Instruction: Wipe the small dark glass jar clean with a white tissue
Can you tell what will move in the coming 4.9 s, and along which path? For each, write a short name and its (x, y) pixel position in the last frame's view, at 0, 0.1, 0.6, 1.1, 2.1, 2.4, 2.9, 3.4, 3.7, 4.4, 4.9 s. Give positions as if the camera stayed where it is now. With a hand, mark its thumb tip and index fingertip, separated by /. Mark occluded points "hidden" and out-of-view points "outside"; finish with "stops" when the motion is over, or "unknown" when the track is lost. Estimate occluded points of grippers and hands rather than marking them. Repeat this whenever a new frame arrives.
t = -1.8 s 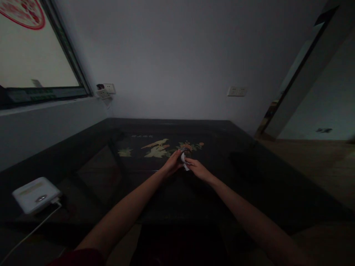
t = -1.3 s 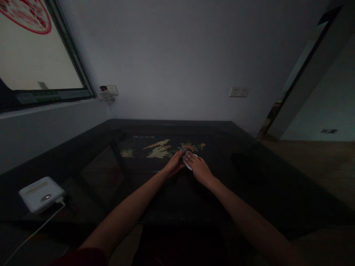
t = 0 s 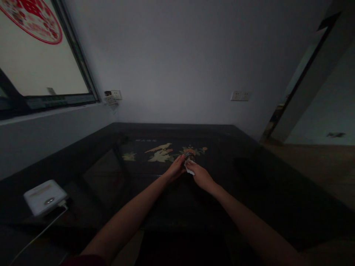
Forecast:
right hand: (193, 172)/(183, 164) (191, 173)/(181, 165) (192, 171)/(182, 166) (194, 168)/(186, 163) (187, 171)/(182, 162) (188, 171)/(185, 162) (184, 172)/(182, 164) (183, 175)/(188, 162) (188, 170)/(184, 165) stops

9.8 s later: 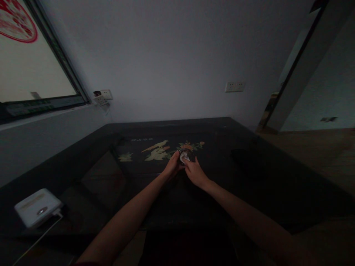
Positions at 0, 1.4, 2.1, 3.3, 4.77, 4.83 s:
white tissue: (185, 157) (185, 158) (187, 157) (185, 157) (199, 151) (198, 152)
right hand: (187, 166)/(179, 159) (187, 167)/(180, 157) (186, 166)/(180, 161) (185, 161)/(182, 164) (202, 147)/(201, 146) (201, 148)/(199, 147)

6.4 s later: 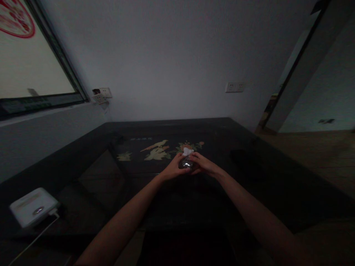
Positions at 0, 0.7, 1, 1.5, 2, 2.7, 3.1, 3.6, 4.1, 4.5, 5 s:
small dark glass jar: (187, 163) (196, 148) (194, 148) (187, 156) (187, 154) (187, 154) stops
white tissue: (187, 151) (180, 154) (183, 165) (183, 161) (182, 161) (181, 157) (180, 162) (180, 158) (176, 157) (181, 158) (182, 156)
left hand: (190, 170)/(191, 158) (175, 154)/(175, 146) (178, 158)/(180, 155) (178, 155)/(178, 152) (181, 153)/(184, 148) (183, 154)/(181, 148) (179, 152)/(180, 148) (181, 155)/(179, 147) (175, 150)/(183, 150) (182, 155)/(181, 146) unknown
right hand: (189, 157)/(189, 157) (205, 143)/(199, 144) (202, 145)/(197, 146) (192, 154)/(190, 150) (192, 155)/(193, 148) (187, 159)/(192, 152) stops

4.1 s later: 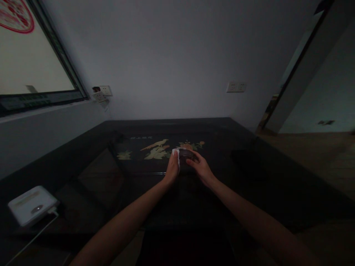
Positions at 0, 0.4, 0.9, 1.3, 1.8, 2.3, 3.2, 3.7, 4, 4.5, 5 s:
small dark glass jar: (186, 156) (188, 156) (186, 156) (188, 152) (186, 153) (194, 148) (194, 154) (193, 156) stops
white tissue: (177, 157) (182, 158) (183, 155) (183, 153) (181, 153) (191, 157) (188, 155) stops
left hand: (176, 150)/(184, 150) (183, 155)/(182, 145) unknown
right hand: (186, 161)/(188, 151) (187, 159)/(189, 152) (187, 160)/(190, 152) (191, 156)/(192, 152) (192, 154)/(191, 152) (200, 149)/(196, 147) (197, 151)/(193, 148) (195, 153)/(191, 150) (194, 153)/(190, 151) (190, 155)/(188, 151) (191, 155)/(188, 152)

